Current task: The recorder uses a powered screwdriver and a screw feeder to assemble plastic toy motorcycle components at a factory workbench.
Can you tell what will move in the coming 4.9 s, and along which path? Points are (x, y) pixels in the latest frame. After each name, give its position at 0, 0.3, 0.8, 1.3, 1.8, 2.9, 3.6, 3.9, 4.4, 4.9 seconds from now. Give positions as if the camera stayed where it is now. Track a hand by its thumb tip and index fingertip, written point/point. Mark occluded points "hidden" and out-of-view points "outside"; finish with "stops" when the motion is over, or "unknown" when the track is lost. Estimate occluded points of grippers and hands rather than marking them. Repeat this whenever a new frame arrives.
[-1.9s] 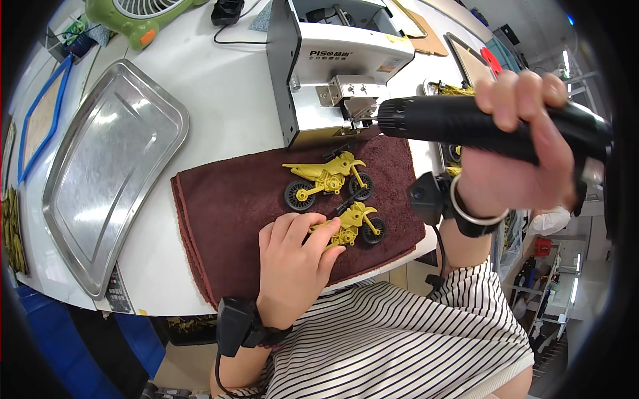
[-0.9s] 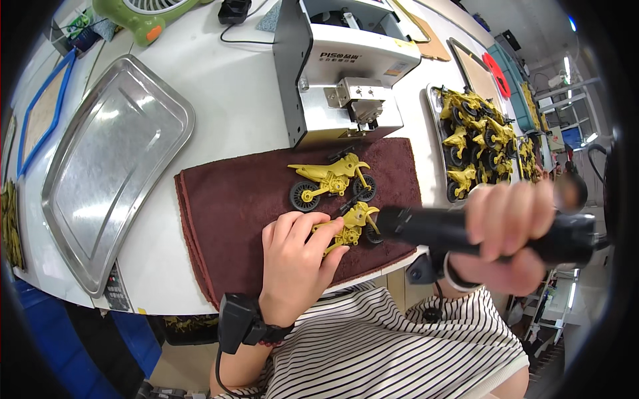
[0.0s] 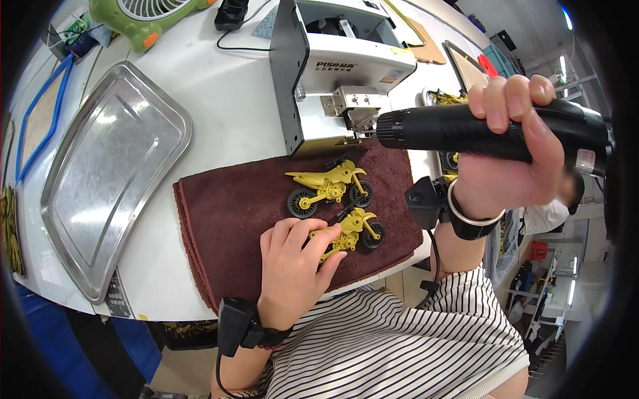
black electric screwdriver: (491, 130) (482, 132) (461, 256) (439, 286) (485, 133) (464, 269) (499, 165) (485, 131) (441, 264) (401, 293)
yellow toy motorcycle: (341, 234) (338, 236) (337, 235) (337, 237) (339, 235) (341, 235) (337, 231) (332, 228) (322, 231) (320, 231)
left hand: (336, 256)/(335, 230) (336, 255)/(336, 231) (338, 255)/(335, 232) (339, 256)/(336, 233) (338, 255)/(337, 232) (337, 255)/(336, 233) (332, 252)/(340, 228) (352, 261)/(365, 238) (382, 264)/(364, 217) (371, 252)/(368, 215)
right hand: (533, 133)/(534, 88) (518, 132)/(518, 90) (458, 295)/(493, 254) (414, 321)/(445, 302) (529, 143)/(533, 101) (457, 292)/(484, 268) (569, 197)/(580, 160) (519, 140)/(521, 95) (453, 314)/(493, 273) (379, 332)/(410, 317)

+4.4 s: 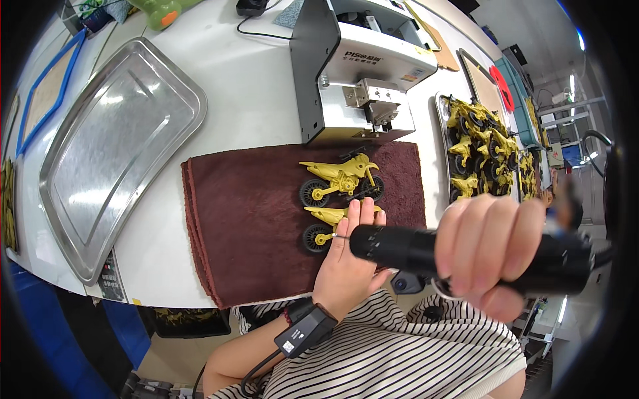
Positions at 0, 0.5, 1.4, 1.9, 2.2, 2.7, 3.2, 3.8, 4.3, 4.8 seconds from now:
black electric screwdriver: (469, 256) (428, 285) (505, 168) (452, 225) (447, 214) (510, 226) (512, 151) (501, 155) (464, 191) (438, 205)
yellow toy motorcycle: (337, 221) (336, 221) (340, 221) (333, 220) (330, 224) (345, 224) (324, 224) stops
left hand: (389, 263)/(378, 212) (381, 248)/(382, 211) (390, 269)/(386, 215) (385, 271)/(383, 219) (389, 269)/(382, 229) (393, 270)/(390, 214) (399, 237)/(383, 175) unknown
right hand: (478, 307)/(517, 267) (400, 326)/(438, 309) (549, 184)/(559, 153) (454, 262)/(493, 210) (421, 250)/(454, 201) (556, 271)/(576, 234) (535, 162)/(552, 121) (523, 169)/(543, 126) (472, 221)/(497, 167) (413, 244)/(446, 192)

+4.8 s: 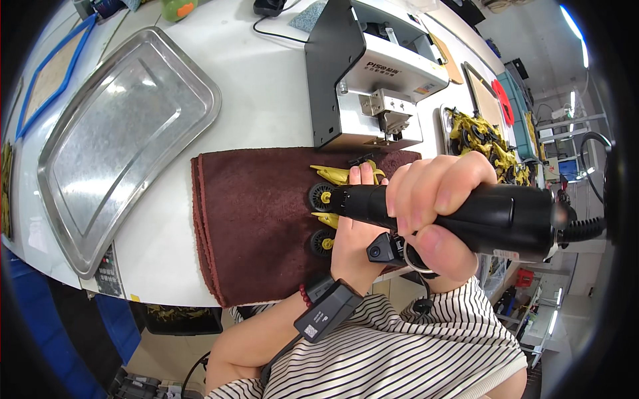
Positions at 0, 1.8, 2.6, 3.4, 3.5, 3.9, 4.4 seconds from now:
black electric screwdriver: (444, 212) (447, 151) (513, 229) (483, 235) (484, 235) (486, 240) (483, 253)
yellow toy motorcycle: (329, 226) (329, 226) (382, 224) hidden hidden hidden hidden
yellow toy motorcycle: (345, 181) (342, 182) (359, 178) hidden hidden hidden hidden
empty steel tray: (121, 139) (121, 139) (121, 139) (121, 139) (121, 139) (111, 128) hidden
left hand: (403, 216)/(390, 180) (395, 237)/(383, 188) (364, 242)/(368, 184) (132, 334)/(119, 326) (120, 329)/(112, 322) (57, 249)/(57, 244) (42, 321)/(39, 310)
right hand: (420, 247)/(451, 201) (423, 162)/(441, 116) (523, 239)/(532, 214) (489, 241)/(496, 215) (488, 241)/(494, 213) (478, 244)/(484, 210) (478, 255)/(503, 208)

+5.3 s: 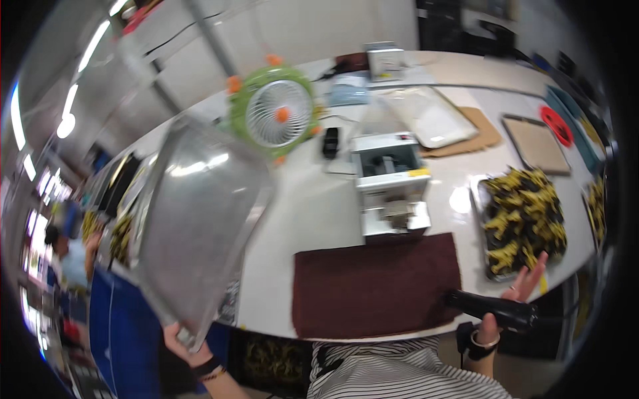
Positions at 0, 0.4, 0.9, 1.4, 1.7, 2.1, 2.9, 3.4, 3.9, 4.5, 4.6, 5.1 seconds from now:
black electric screwdriver: (492, 309) (481, 317) (481, 334) (479, 342) (474, 338) (479, 324) (507, 289) (505, 289) (503, 289) (500, 292) (499, 290) (500, 287)
empty steel tray: (203, 227) (360, 152) (532, 95) (519, 124) (524, 136) stops
steel tray piled with yellow toy motorcycles: (122, 239) (122, 239) (122, 239) (122, 239) (122, 239) (122, 239) (127, 245) (127, 244) (136, 251) (149, 279) (152, 283) (161, 288)
left hand: (180, 325)/(170, 322) (243, 261)/(244, 224) (525, 86)/(521, 87) (505, 100)/(504, 109) (527, 94)/(524, 100) (499, 175)/(510, 174) (162, 255)/(148, 254) (160, 239)/(146, 244) (173, 255)/(158, 257) (203, 296)/(180, 291) (208, 306)/(184, 300) (188, 320)/(190, 314)
right hand: (491, 318)/(537, 266) (479, 319)/(519, 264) (466, 337)/(486, 308) (453, 340)/(473, 314) (459, 338)/(482, 310) (466, 325)/(486, 303) (526, 277)/(528, 265) unknown

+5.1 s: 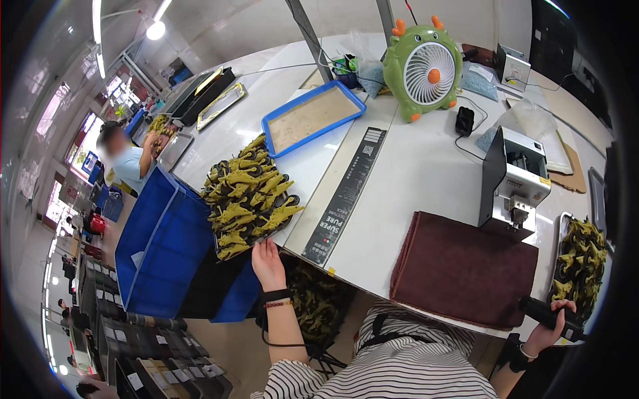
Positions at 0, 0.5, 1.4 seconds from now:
steel tray piled with yellow toy motorcycles: (250, 200) (244, 215) (281, 245)
left hand: (255, 244)/(259, 238) (243, 263)/(249, 255) (240, 290)/(246, 282)

